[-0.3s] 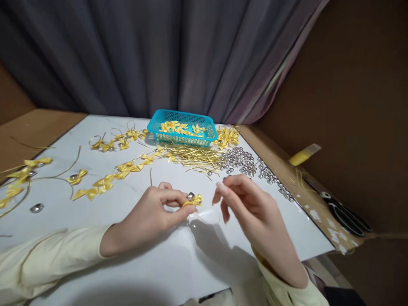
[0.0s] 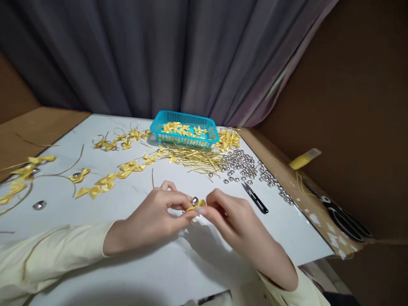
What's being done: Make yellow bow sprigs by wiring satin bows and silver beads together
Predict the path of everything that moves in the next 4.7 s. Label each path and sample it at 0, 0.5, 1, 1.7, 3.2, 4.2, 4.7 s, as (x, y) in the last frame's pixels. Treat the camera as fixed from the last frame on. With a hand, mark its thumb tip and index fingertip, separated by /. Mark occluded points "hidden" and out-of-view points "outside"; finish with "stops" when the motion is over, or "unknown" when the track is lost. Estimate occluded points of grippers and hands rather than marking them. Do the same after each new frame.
yellow satin bow with silver bead and gold loop: (197, 205) (191, 216) (196, 215) (193, 215) (199, 226) (202, 228) (204, 228)
needle with thin pale thread: hidden hidden hidden hidden (213, 205) (220, 196) (217, 198)
left hand: (194, 210)/(193, 222) (190, 216)/(193, 229) (194, 218)/(191, 233) (193, 216)/(191, 232) (201, 236)/(193, 243) (203, 235)/(199, 240) (204, 229)/(209, 241)
right hand: (203, 203)/(211, 216) (197, 216)/(198, 225) (202, 210)/(204, 222) (200, 211)/(209, 225) (244, 155)/(248, 170) (245, 152)/(250, 163) (240, 154)/(246, 166)

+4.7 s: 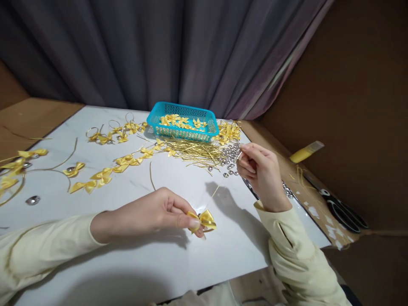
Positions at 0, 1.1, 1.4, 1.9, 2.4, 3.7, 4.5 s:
yellow satin bow with silver bead and gold loop: (201, 222) (209, 207) (203, 204) (196, 201) (189, 205) (190, 202) (190, 201)
black thread snips: (250, 188) (250, 188) (251, 185) (251, 183) (246, 210) (202, 204) (201, 204)
needle with thin pale thread: (215, 191) (223, 185) (210, 187) (196, 190) (191, 192) hidden hidden
left hand: (202, 223)/(207, 234) (198, 219)/(191, 205) (218, 194)/(220, 196) (212, 171)/(219, 188) (208, 169)/(216, 184) (209, 170)/(223, 181) (210, 172)/(225, 185)
right hand: (240, 146)/(246, 158) (251, 142)/(253, 165) (212, 137)/(221, 161) (258, 191)/(255, 194) (241, 211)/(238, 206) (200, 203)/(199, 211) (199, 202)/(196, 207)

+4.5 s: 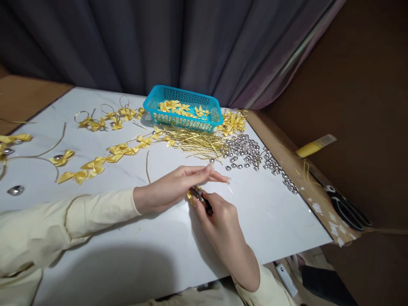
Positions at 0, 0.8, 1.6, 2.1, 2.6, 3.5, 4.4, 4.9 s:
yellow satin bow with silver bead and gold loop: (190, 196) (193, 197) (199, 196) (201, 200) (210, 193) (205, 203) (201, 193) (201, 187)
black thread snips: (202, 200) (244, 192) (240, 193) stops
needle with thin pale thread: hidden (173, 166) (181, 163) stops
left hand: (214, 166)/(230, 181) (175, 159)/(167, 164) (200, 206)/(197, 195) (201, 199)/(200, 198) (207, 199)/(205, 197) (211, 207)/(209, 204) (206, 196)/(211, 196) (207, 187)/(205, 185)
right hand: (200, 198)/(197, 202) (241, 194)/(242, 197) (204, 202)/(206, 209) (209, 197)/(210, 207) (224, 179)/(218, 173) (227, 182)/(224, 181) (222, 196)/(220, 181) (208, 197)/(211, 186)

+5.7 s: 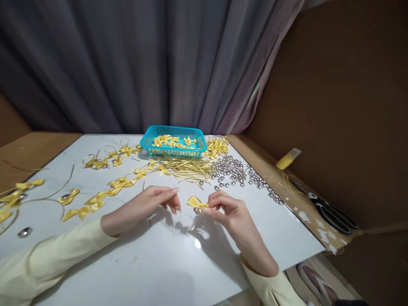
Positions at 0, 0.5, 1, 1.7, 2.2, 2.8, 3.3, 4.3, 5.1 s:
yellow satin bow with silver bead and gold loop: (197, 204) (218, 137) hidden hidden hidden hidden hidden hidden hidden
needle with thin pale thread: (174, 188) (174, 188) (174, 188) hidden hidden (120, 216) (112, 238) (138, 230) (159, 222)
right hand: (204, 207)/(209, 213) (219, 132)/(222, 130) (219, 175)/(221, 177) (161, 188)/(155, 190) (174, 192)/(171, 195) (113, 217)/(130, 216) (108, 247)/(116, 226) (155, 218)/(164, 227) (175, 216)/(171, 227)

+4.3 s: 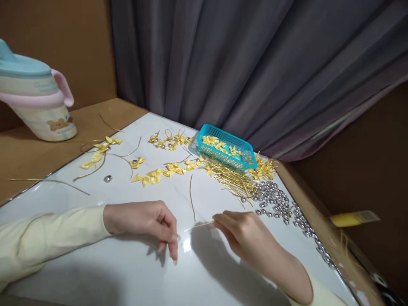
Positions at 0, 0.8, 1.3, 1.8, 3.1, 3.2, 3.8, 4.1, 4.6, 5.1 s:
needle with thin pale thread: (199, 225) (221, 228) (224, 226) (225, 225) (222, 219) (222, 218) stops
left hand: (184, 240)/(176, 249) (234, 218)/(232, 237) (233, 223)/(231, 235) (232, 228)/(225, 242) (224, 217)/(225, 221) (224, 217)/(224, 221) (231, 218)/(224, 226) (231, 217)/(224, 224) (225, 214)/(221, 215) (220, 219)/(221, 221)
right hand: (214, 221)/(218, 232) (240, 231)/(229, 238) (229, 226)/(227, 234) (231, 220)/(226, 230) (229, 223)/(218, 224) (229, 223)/(219, 225) (234, 225)/(225, 224) (234, 225)/(223, 223) (236, 225)/(224, 226) (234, 224)/(224, 228)

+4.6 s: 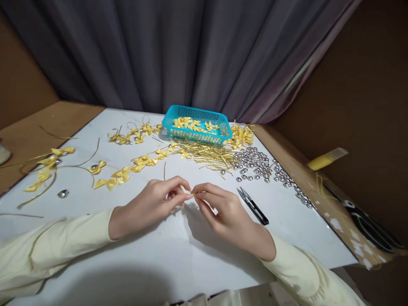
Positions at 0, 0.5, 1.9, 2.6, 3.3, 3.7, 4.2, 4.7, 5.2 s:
left hand: (190, 193)/(189, 194) (185, 200)/(190, 200) (193, 195)/(193, 203) (194, 194)/(189, 208) (196, 198)/(182, 210) (194, 196)/(184, 208) (193, 193)/(186, 205) (192, 198)/(195, 203) (191, 195)/(191, 194)
right hand: (200, 201)/(189, 205) (199, 200)/(190, 207) (199, 200)/(190, 200) (199, 199)/(195, 202) (197, 199)/(196, 204) (199, 200)/(197, 205) (199, 199)/(191, 192) (196, 201)/(195, 208) (202, 204)/(196, 205)

